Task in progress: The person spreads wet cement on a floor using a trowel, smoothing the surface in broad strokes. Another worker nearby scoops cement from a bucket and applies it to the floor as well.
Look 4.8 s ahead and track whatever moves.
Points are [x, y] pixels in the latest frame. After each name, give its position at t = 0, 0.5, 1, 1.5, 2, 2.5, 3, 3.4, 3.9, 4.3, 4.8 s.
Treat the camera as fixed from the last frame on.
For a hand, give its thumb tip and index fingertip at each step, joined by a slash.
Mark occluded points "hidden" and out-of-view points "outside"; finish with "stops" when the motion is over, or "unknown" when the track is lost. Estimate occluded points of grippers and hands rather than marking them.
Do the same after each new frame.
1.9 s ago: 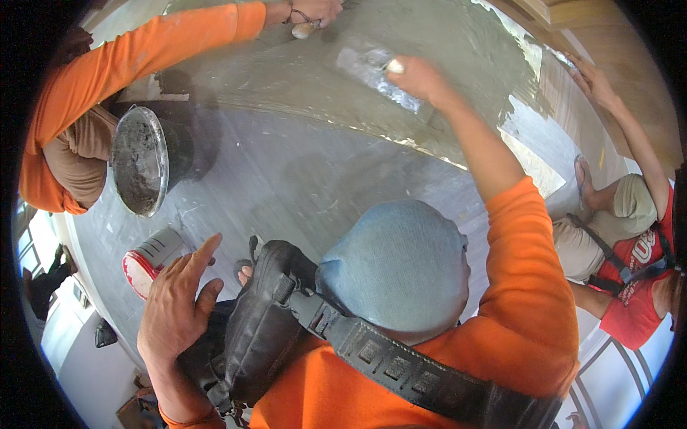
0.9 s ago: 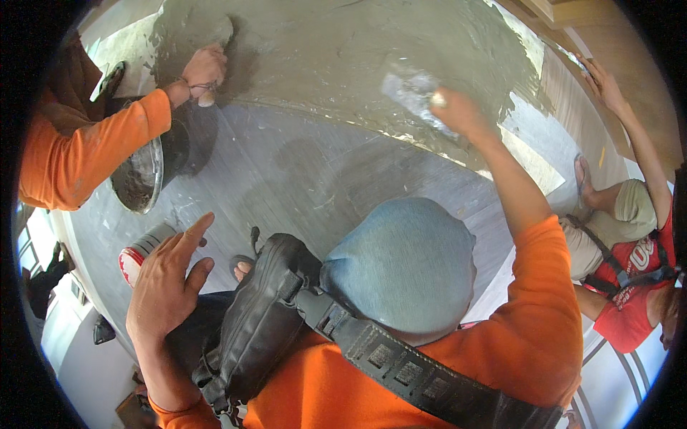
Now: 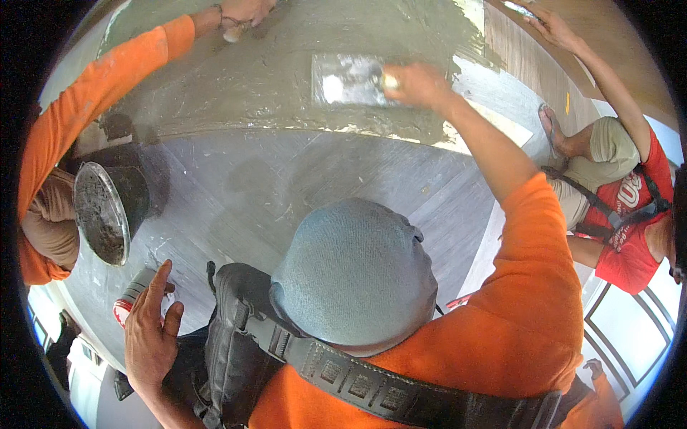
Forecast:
rectangular steel finishing trowel: [363, 82] [374, 77] [376, 31] [349, 26] [276, 80] [363, 55] [383, 34] [420, 85] [279, 58] [298, 67] [318, 50]
left hand: [178, 304]/[163, 261] [180, 299]/[167, 259] [179, 302]/[168, 256] [180, 303]/[167, 259] [180, 305]/[169, 259] [179, 301]/[165, 257] [180, 298]/[168, 255] [178, 309]/[164, 264] [176, 330]/[159, 284] [172, 325]/[155, 284] [182, 309]/[178, 276]
right hand: [385, 92]/[384, 78] [392, 86]/[392, 75] [385, 37]/[389, 30] [355, 29]/[364, 20] [276, 87]/[281, 77] [373, 68]/[379, 57] [393, 35]/[397, 27] [431, 77]/[434, 83] [277, 46]/[281, 49] [300, 56]/[305, 62] [330, 46]/[337, 53]

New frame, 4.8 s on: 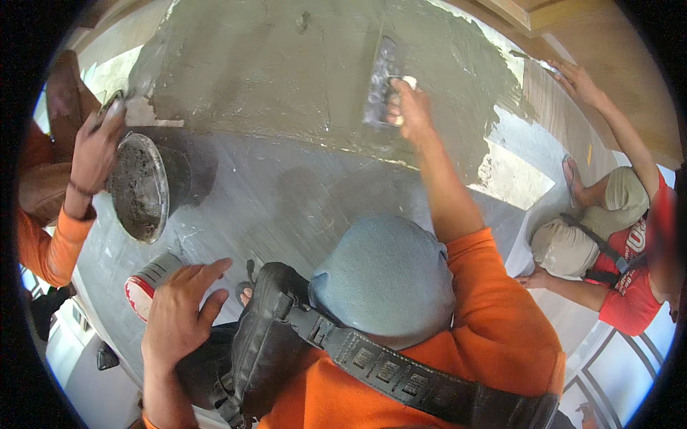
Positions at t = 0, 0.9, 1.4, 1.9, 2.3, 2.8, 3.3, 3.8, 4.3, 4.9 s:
rectangular steel finishing trowel: [383, 83] [336, 76] [291, 54] [335, 43] outside [380, 41] [359, 69] [356, 76] [353, 82] [341, 68]
small scraper with white handle: [543, 64] [543, 64] [545, 66] [399, 69] [443, 141] [437, 82] [428, 87] [441, 123] [416, 91] [446, 128]
left hand: [221, 296]/[224, 263] [348, 87]/[340, 87] [269, 65]/[278, 59] [279, 31]/[302, 34] outside [416, 40]/[383, 33] [395, 73]/[380, 60] [381, 82]/[363, 73] [384, 98]/[376, 91] [339, 79]/[357, 72]
right hand: [394, 81]/[399, 89] [517, 104]/[528, 96] [556, 78]/[550, 66] [397, 87]/[411, 81] [438, 156]/[448, 140] [434, 116]/[454, 89] [425, 115]/[445, 91] [434, 150]/[448, 125] [419, 129]/[421, 103] [453, 158]/[456, 131]

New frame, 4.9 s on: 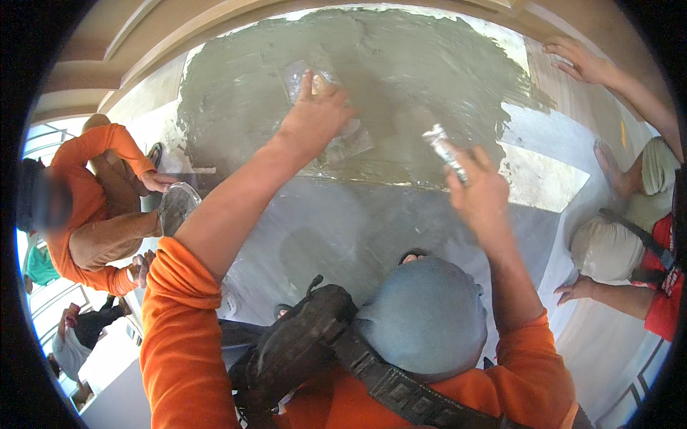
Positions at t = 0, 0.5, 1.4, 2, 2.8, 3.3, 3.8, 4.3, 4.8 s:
rectangular steel finishing trowel: [325, 107] [355, 127] [355, 129] [296, 79] [297, 94] [301, 87] [290, 92] [339, 48] [346, 29]
small scraper with white handle: [438, 142] [396, 95] [385, 100] [406, 140] [365, 118] [345, 115] [422, 34] [407, 32] [429, 88]
left hand: [325, 118]/[341, 107] [353, 140]/[363, 138] [358, 152]/[361, 155] [290, 83]/[286, 72] [276, 97]/[277, 86] [273, 89]/[277, 79] [288, 45]/[302, 45] [366, 3]/[366, 5] outside
right hand: [450, 172]/[447, 143] [408, 121]/[399, 101] [397, 111]/[391, 93] [418, 159]/[417, 133] [365, 135]/[374, 125] [365, 130]/[367, 107] [426, 49]/[421, 35] [409, 43]/[412, 29] [437, 95]/[436, 80]

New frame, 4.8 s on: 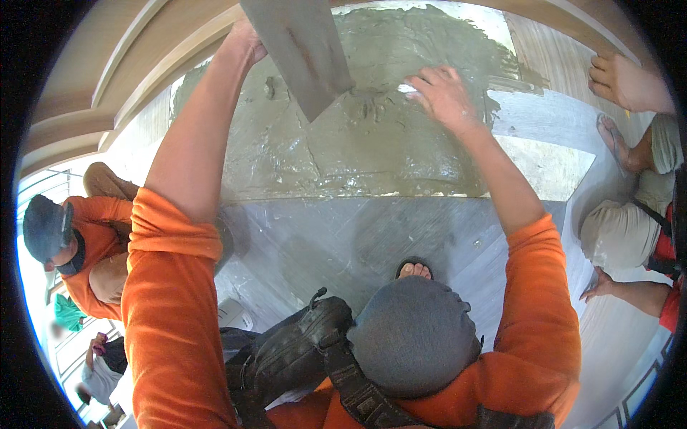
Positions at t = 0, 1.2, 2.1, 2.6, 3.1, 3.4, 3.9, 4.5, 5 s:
rectangular steel finishing trowel: [301, 48] [239, 73] [231, 83] [237, 86] [280, 147] [278, 162] [278, 166] [249, 166] [245, 138]
small scraper with white handle: [404, 89] [368, 109] [290, 142] [346, 127] [323, 140] [344, 95] [329, 111] [336, 84] [456, 134]
left hand: outside [201, 63]/[199, 63] [208, 75]/[197, 87] [192, 89]/[193, 79] [263, 106]/[278, 105] [276, 124]/[291, 125] [278, 133]/[293, 136] [234, 126]/[247, 128] [220, 129]/[223, 132]
right hand: [413, 95]/[410, 80] [366, 124]/[376, 97] [316, 152]/[323, 117] [344, 139]/[350, 119] [349, 144]/[340, 127] [350, 110]/[348, 91] [341, 122]/[337, 103] [343, 102]/[348, 77] [461, 154]/[471, 139]

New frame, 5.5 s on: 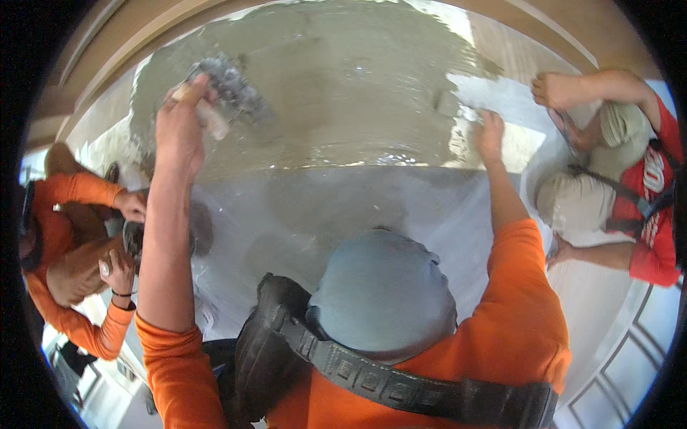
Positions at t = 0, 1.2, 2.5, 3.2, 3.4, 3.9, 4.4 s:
rectangular steel finishing trowel: [225, 94] [298, 131] [387, 70] [346, 126] [324, 152] [358, 117] [350, 133]
left hand: [202, 79]/[206, 84] [215, 289]/[213, 265] [166, 317]/[160, 299] [164, 315]/[157, 292] [170, 317]/[165, 293] [166, 313]/[162, 290] [167, 317]/[163, 296]
right hand: [476, 124]/[479, 109] [296, 142]/[309, 126] [382, 53]/[394, 53] [315, 119]/[331, 106] [304, 149]/[315, 138] [358, 104]/[368, 94] [358, 127]/[366, 110]

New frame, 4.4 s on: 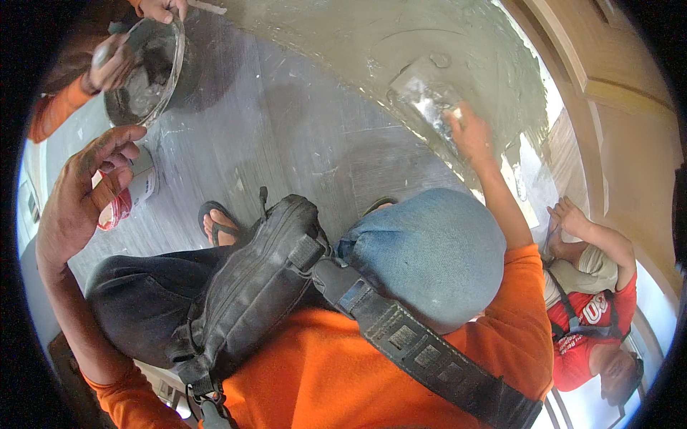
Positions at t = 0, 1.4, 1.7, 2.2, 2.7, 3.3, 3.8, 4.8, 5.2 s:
rectangular steel finishing trowel: [432, 109] [477, 98] [471, 86] [409, 90] [407, 49] [444, 86] [413, 70] [448, 110] [448, 113]
left hand: [128, 170]/[135, 135] [125, 170]/[134, 134] [129, 167]/[139, 128] [131, 166]/[140, 128] [128, 167]/[136, 129] [122, 175]/[123, 151] [118, 178]/[123, 154] [123, 173]/[129, 142] [128, 165]/[135, 134]
right hand: [445, 112]/[458, 104] [490, 94]/[498, 101] [489, 81]/[496, 85] [421, 71]/[434, 76] [423, 46]/[431, 46] [453, 86]/[461, 76] [421, 63]/[435, 61] [458, 115]/[471, 117] [460, 125]/[474, 125]

